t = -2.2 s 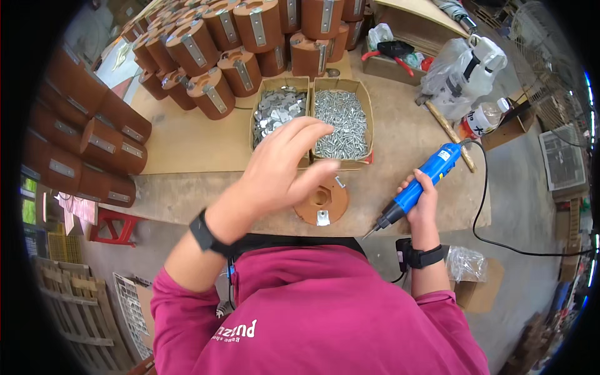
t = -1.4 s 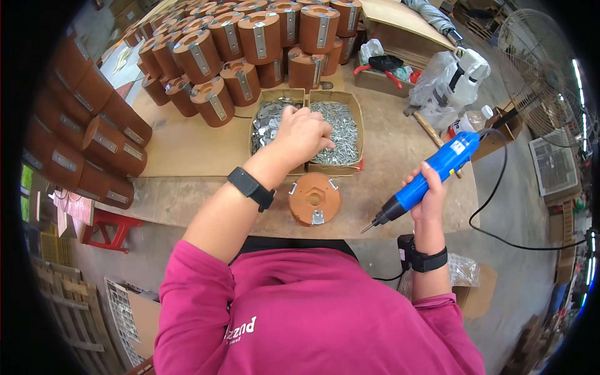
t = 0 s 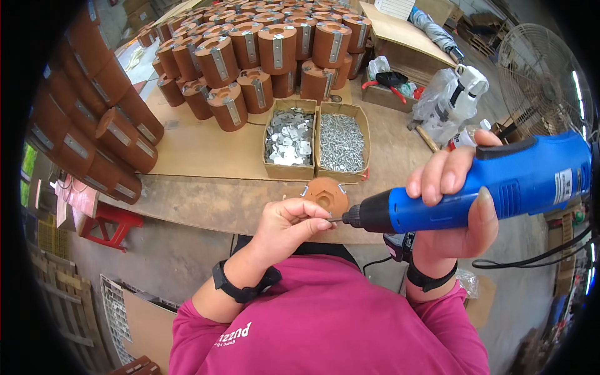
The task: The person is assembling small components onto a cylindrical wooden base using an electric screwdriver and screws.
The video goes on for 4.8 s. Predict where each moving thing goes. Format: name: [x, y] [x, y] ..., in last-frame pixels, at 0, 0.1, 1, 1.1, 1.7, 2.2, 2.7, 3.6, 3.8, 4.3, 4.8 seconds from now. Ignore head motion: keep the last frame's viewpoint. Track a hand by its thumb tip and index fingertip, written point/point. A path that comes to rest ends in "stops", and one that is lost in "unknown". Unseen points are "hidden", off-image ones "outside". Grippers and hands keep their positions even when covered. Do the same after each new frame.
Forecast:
blue electric screwdriver: [473, 190] [473, 183] [417, 126] [412, 119] [393, 112] [400, 115] [444, 166] [412, 198] stops
left hand: [325, 223]/[327, 219] [324, 222]/[327, 215] [324, 230]/[327, 202] [332, 230]/[325, 196] [335, 229]/[324, 209] [335, 228]/[324, 209] [332, 228]/[324, 208] [322, 228]/[315, 204] [327, 227]/[324, 204] [288, 146]/[287, 136] [310, 160]/[315, 152]
right hand: [492, 200]/[480, 118] [483, 187]/[471, 109] [342, 163]/[362, 114] [338, 161]/[357, 114] [324, 163]/[341, 123] [329, 165]/[347, 123] [446, 157]/[441, 127] [409, 186]/[406, 187] unknown

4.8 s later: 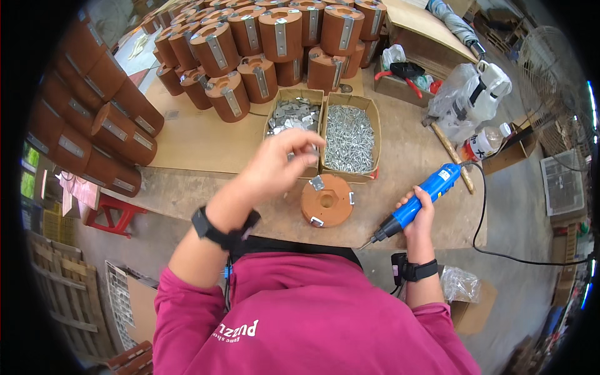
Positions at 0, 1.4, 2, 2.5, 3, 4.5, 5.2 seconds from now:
blue electric screwdriver: [420, 201] hidden [420, 201] [420, 200] [417, 203] [496, 232] [471, 185]
left hand: [313, 159]/[318, 150] [333, 238]/[333, 221] [330, 238]/[330, 222] [334, 231]/[333, 205] [335, 154]/[342, 146] [328, 231]/[331, 223] [326, 237]/[341, 221]

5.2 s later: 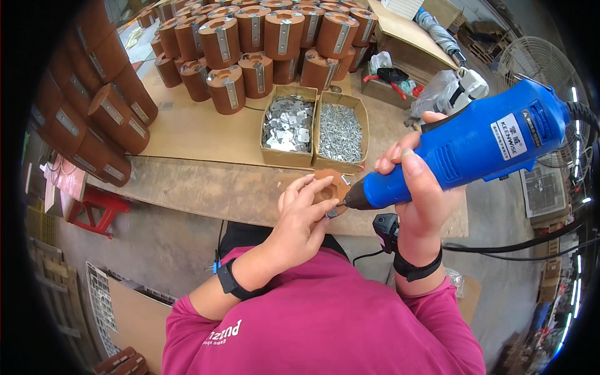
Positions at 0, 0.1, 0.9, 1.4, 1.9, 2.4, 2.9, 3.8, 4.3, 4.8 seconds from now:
blue electric screwdriver: [455, 152] [454, 150] [435, 131] [430, 128] [435, 134] [438, 175] [410, 193] stops
brown wooden cylinder with metal strips: [328, 190] [327, 191] [328, 191] [327, 191] [328, 191] [331, 192] [316, 190] [337, 177] stops
small metal plate: [332, 213] [331, 213] [332, 212] [333, 213] [333, 213] [330, 211] [292, 191] [310, 174] stops
left hand: [322, 221]/[337, 204] [319, 221]/[335, 202] [335, 222]/[331, 192] [335, 223]/[329, 202] [331, 221]/[329, 196] [339, 223]/[332, 202] [312, 228]/[315, 202] [290, 128]/[290, 116] [284, 123]/[284, 120] [290, 130]/[297, 124]
right hand: [407, 155]/[425, 110] [399, 154]/[422, 112] [364, 149]/[374, 138] [355, 153]/[365, 144] [387, 150]/[397, 106] [440, 162]/[437, 151] [410, 179]/[406, 181] stops

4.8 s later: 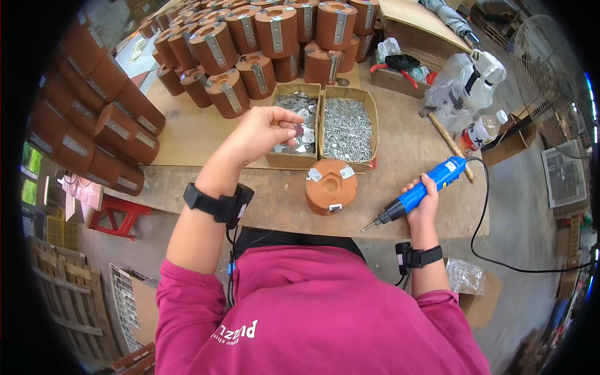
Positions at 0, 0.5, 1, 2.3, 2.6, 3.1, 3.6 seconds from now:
blue electric screwdriver: [425, 188] [423, 188] [424, 188] hidden [423, 190] [423, 188] [490, 169]
small metal plate: [297, 130] [315, 163] [335, 201] [333, 206] stops
left hand: [292, 131]/[300, 123] [334, 203]/[335, 200] [334, 218]/[335, 190] [335, 207]/[331, 183] [338, 140]/[341, 131] [335, 140]/[335, 135] [348, 170]/[347, 165]

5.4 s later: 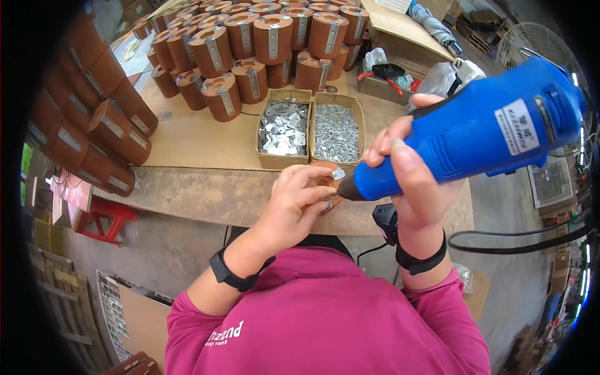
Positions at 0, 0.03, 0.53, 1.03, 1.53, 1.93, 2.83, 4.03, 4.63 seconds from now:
blue electric screwdriver: [459, 136] [457, 133] [430, 117] [401, 97] [398, 96] [403, 101] [425, 179] [407, 202] [414, 199]
brown wooden cylinder with metal strips: [324, 185] [324, 185] [321, 185] [322, 185] [323, 185] [323, 185] [323, 186] [280, 12] outside
small metal plate: hidden hidden hidden [309, 174] [310, 174] [310, 173] [309, 177] outside hidden
small metal plate: hidden hidden [326, 204] [326, 203] [327, 203] [327, 202] [323, 201] [279, 3] hidden
left hand: [323, 206]/[332, 196] [321, 206]/[332, 196] [311, 208]/[328, 194] [330, 217]/[325, 181] [331, 213]/[323, 191] [331, 212]/[323, 192] [326, 213]/[316, 166] [282, 33]/[262, 15] outside
right hand: [396, 146]/[417, 94] [389, 146]/[413, 94] [351, 148]/[377, 98] [329, 142]/[346, 104] [330, 139]/[345, 109] [335, 141]/[353, 105] [430, 164]/[425, 163] [408, 188]/[405, 192] [408, 195]/[404, 199]

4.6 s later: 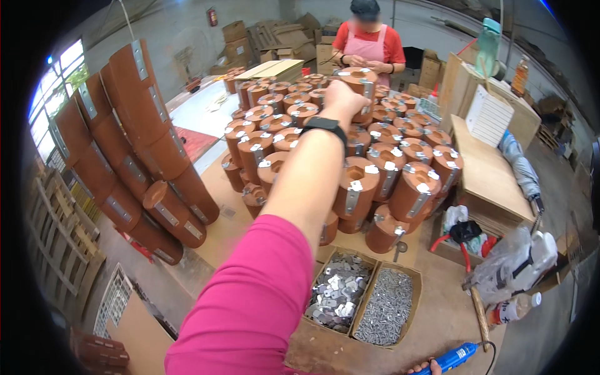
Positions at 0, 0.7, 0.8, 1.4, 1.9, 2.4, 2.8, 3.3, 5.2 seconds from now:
brown wooden cylinder with metal strips: [166, 205] [166, 205] [166, 206] [199, 257] [340, 359] [341, 356] stops
small metal plate: hidden hidden hidden hidden hidden hidden hidden [345, 288] outside
left hand: [366, 101]/[349, 97] [190, 175]/[174, 161] [177, 196]/[161, 185] [208, 264]/[190, 245] outside/[336, 364] [334, 372]/[326, 339] outside/[324, 333] [340, 289]/[347, 279] outside/[340, 371]

